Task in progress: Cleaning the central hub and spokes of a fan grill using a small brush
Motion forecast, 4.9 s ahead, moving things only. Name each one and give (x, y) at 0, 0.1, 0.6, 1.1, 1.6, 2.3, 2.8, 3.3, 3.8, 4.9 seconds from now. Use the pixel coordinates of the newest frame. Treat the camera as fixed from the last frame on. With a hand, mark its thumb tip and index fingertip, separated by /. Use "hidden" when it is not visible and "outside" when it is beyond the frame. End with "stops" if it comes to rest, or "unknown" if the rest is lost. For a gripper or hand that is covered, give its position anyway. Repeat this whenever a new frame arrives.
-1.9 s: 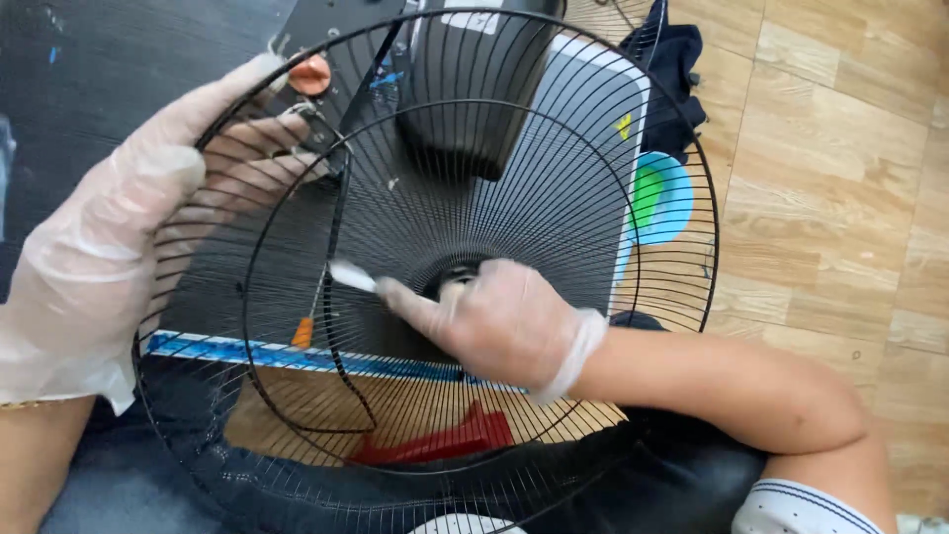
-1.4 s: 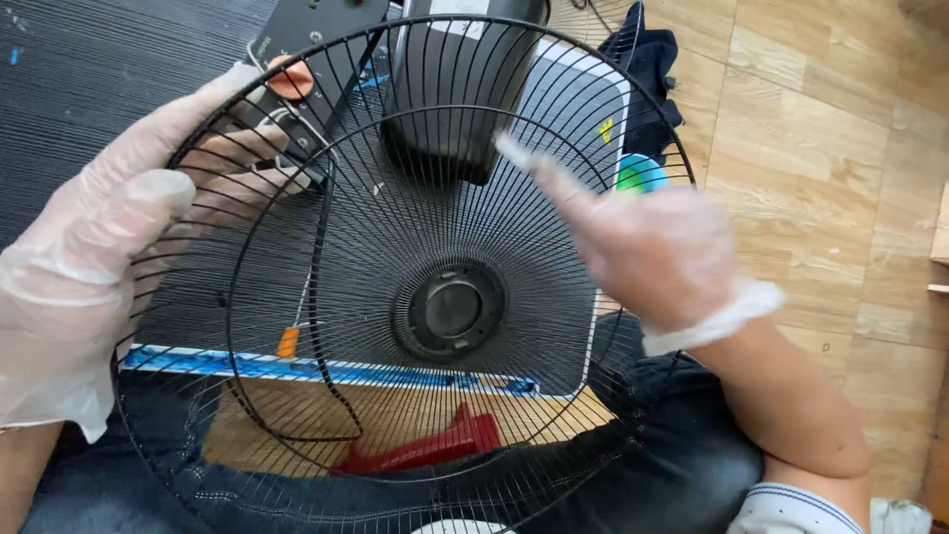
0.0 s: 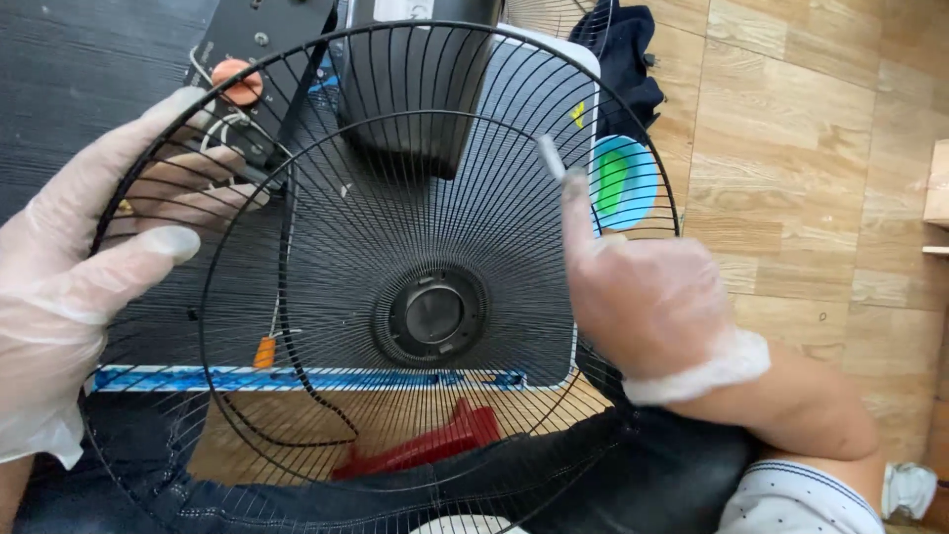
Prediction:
black wire fan grill: (432, 314) (430, 315) (431, 317) (425, 325) (440, 205) (462, 265) (464, 267) (466, 264) (459, 265) (443, 295)
white toothbrush: (558, 169) (537, 187) (526, 173) (481, 179) (525, 65) (488, 204) (496, 165) (501, 104) (577, 97) (495, 254)
left hand: (193, 236)/(191, 96) (197, 241)/(201, 98) (200, 241)/(199, 100) (164, 192)/(182, 110) (103, 250)/(35, 119) (172, 210)/(182, 131) (171, 212)/(176, 136) (175, 202)/(193, 128) (169, 207)/(191, 133) (175, 250)/(163, 102)
right hand: (610, 248)/(573, 171) (576, 261)/(545, 198) (563, 256)/(534, 176) (540, 251)/(503, 185) (553, 140)/(543, 69) (556, 267)/(501, 212) (555, 230)/(518, 159) (541, 177)/(528, 106) (627, 169)/(596, 93) (570, 320)/(510, 264)

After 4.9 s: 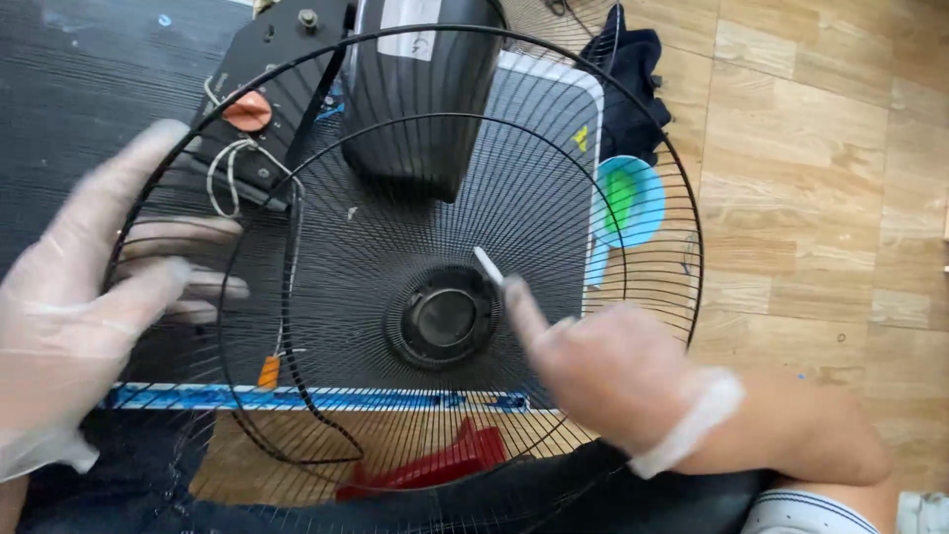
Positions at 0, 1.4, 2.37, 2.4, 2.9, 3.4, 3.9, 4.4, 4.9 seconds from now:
black wire fan grill: (442, 316) (454, 245) (468, 266) (469, 265) (468, 265) (468, 267) (466, 275) (465, 204) (484, 237)
white toothbrush: (495, 274) (505, 181) (538, 152) (545, 151) (520, 97) (549, 94) (598, 96) (564, 85) (537, 176)
left hand: (180, 272)/(174, 131) (144, 217)/(106, 126) (195, 223)/(162, 135) (197, 220)/(162, 133) (193, 229)/(158, 136) (193, 232)/(158, 132) (194, 233)/(158, 140) (169, 272)/(94, 180) (220, 292)/(158, 203)
right hand: (571, 341)/(510, 285) (556, 235)/(523, 164) (579, 240)/(545, 177) (591, 226)/(558, 159) (577, 165)/(542, 99) (577, 155)/(571, 96) (639, 177)/(607, 88) (595, 177)/(576, 98) (580, 263)/(541, 193)

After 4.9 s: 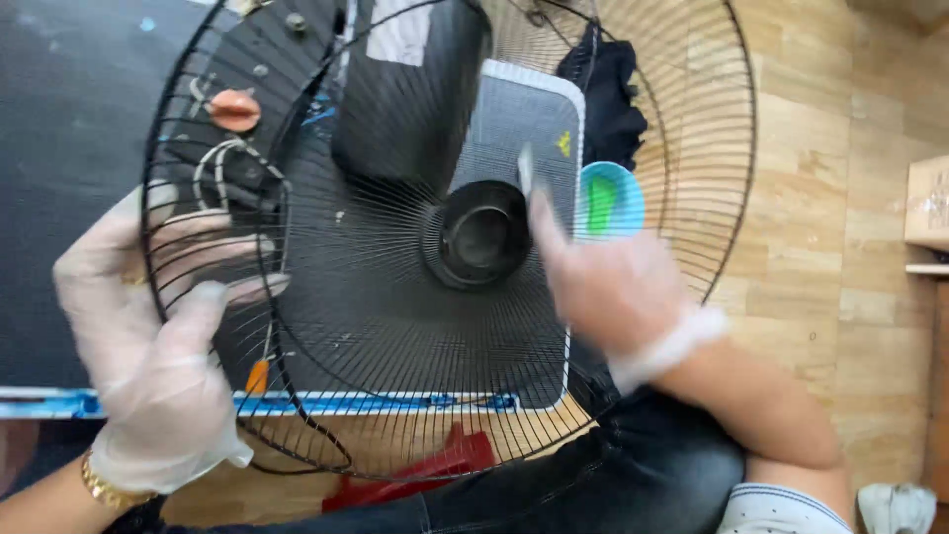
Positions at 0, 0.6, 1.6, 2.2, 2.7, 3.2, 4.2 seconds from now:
black wire fan grill: (480, 236) (464, 269) (464, 239) (478, 244) (495, 238) (486, 255) hidden
white toothbrush: (528, 178) (561, 160) (544, 51) (526, 157) (539, 181) (539, 158) (509, 152)
left hand: (220, 293)/(157, 204) (189, 260)/(198, 202) (179, 272)/(136, 176) (211, 270)/(164, 180) (237, 294)/(187, 221) (218, 327)/(87, 122) unknown
right hand: (571, 261)/(532, 194) (591, 218)/(578, 155) (597, 128)/(567, 50) (569, 199)/(543, 148) (586, 214)/(557, 163) (578, 202)/(558, 158) (583, 204)/(528, 158)

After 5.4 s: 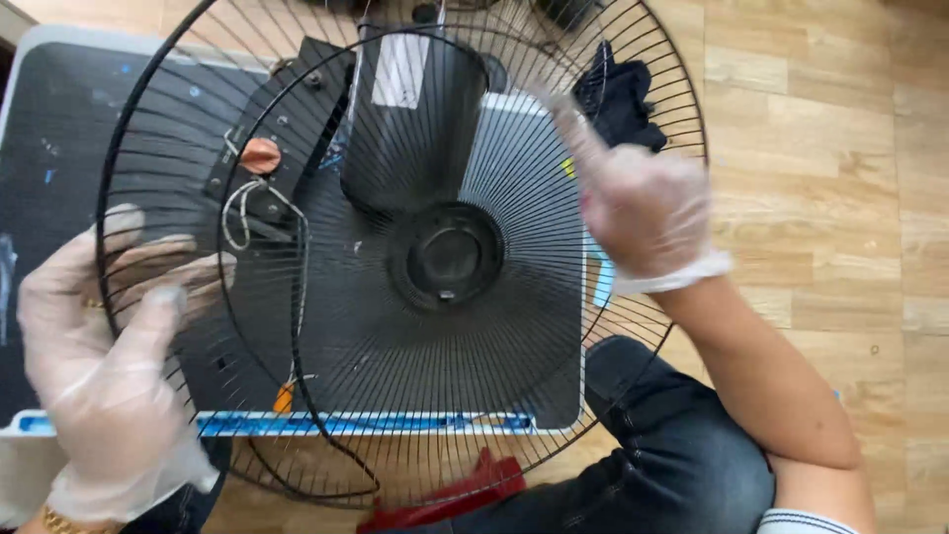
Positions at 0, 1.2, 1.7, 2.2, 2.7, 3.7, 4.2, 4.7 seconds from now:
black wire fan grill: (446, 255) (432, 309) (437, 306) (446, 281) (454, 260) (463, 275) (466, 276) (436, 208)
white toothbrush: (544, 95) (457, 123) (463, 256) (515, 148) (508, 151) (562, 163) (556, 189) (542, 148)
left hand: (172, 286)/(107, 235) (212, 309)/(203, 174) (202, 287)/(181, 201) (186, 287)/(140, 202) (211, 296)/(145, 197) (219, 298)/(166, 196) (224, 295)/(175, 201) (215, 317)/(218, 279)
right hand: (596, 146)/(564, 93) (539, 158)/(474, 116) (524, 282)/(480, 245) (599, 201)/(524, 155) (569, 204)/(524, 146) (608, 234)/(568, 155) (617, 246)/(618, 259) (575, 209)/(534, 172)

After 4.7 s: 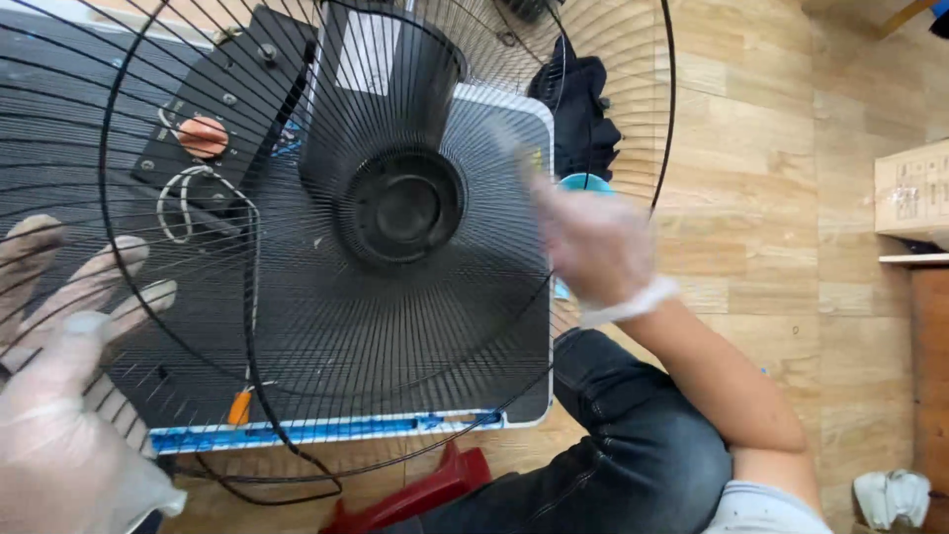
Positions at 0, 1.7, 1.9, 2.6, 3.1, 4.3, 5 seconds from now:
black wire fan grill: (402, 206) hidden (126, 15) (284, 77) (330, 188) (386, 260) (396, 257)
white toothbrush: (515, 148) (562, 140) (548, 145) (552, 188) (701, 126) (411, 232) (396, 266)
right hand: (546, 211)/(507, 173) (565, 164)/(553, 142) (555, 172)/(533, 158) (541, 200)/(507, 166) (664, 191)/(684, 152) (459, 283)/(425, 248) (459, 310)/(415, 273)

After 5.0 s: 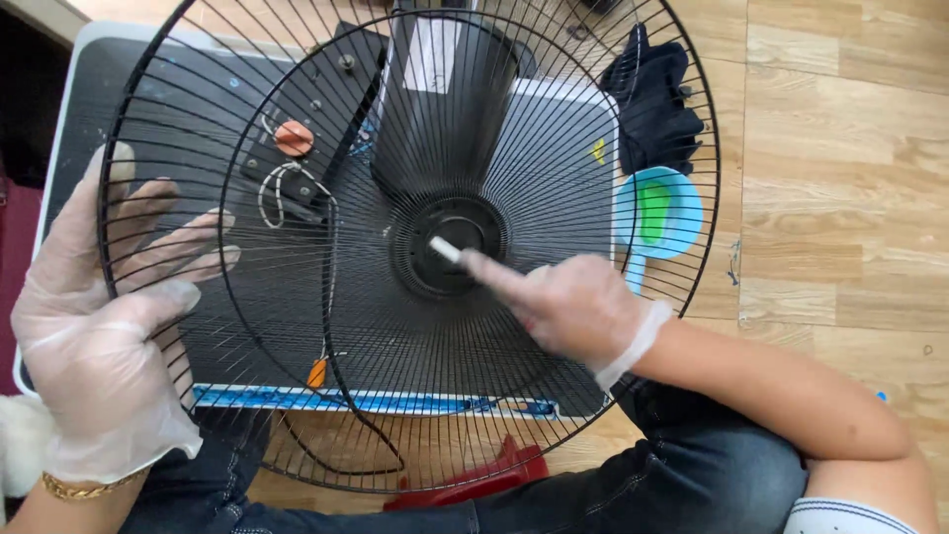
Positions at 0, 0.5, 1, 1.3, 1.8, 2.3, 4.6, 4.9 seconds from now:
white toothbrush: (454, 254) (449, 264) (448, 265) (456, 263) (450, 267) (446, 280) (490, 267) (497, 275)
left hand: (193, 302)/(110, 159) (195, 299)/(116, 159) (198, 285)/(118, 156) (200, 293)/(122, 158) (197, 289)/(101, 155) (178, 291)/(94, 153) unknown
right hand: (513, 298)/(471, 260) (530, 272)/(463, 260) (497, 278)/(455, 266) (479, 266)/(442, 256) (525, 268)/(457, 265) (538, 293)/(456, 275) (510, 256)/(549, 238) (510, 264)/(562, 244)

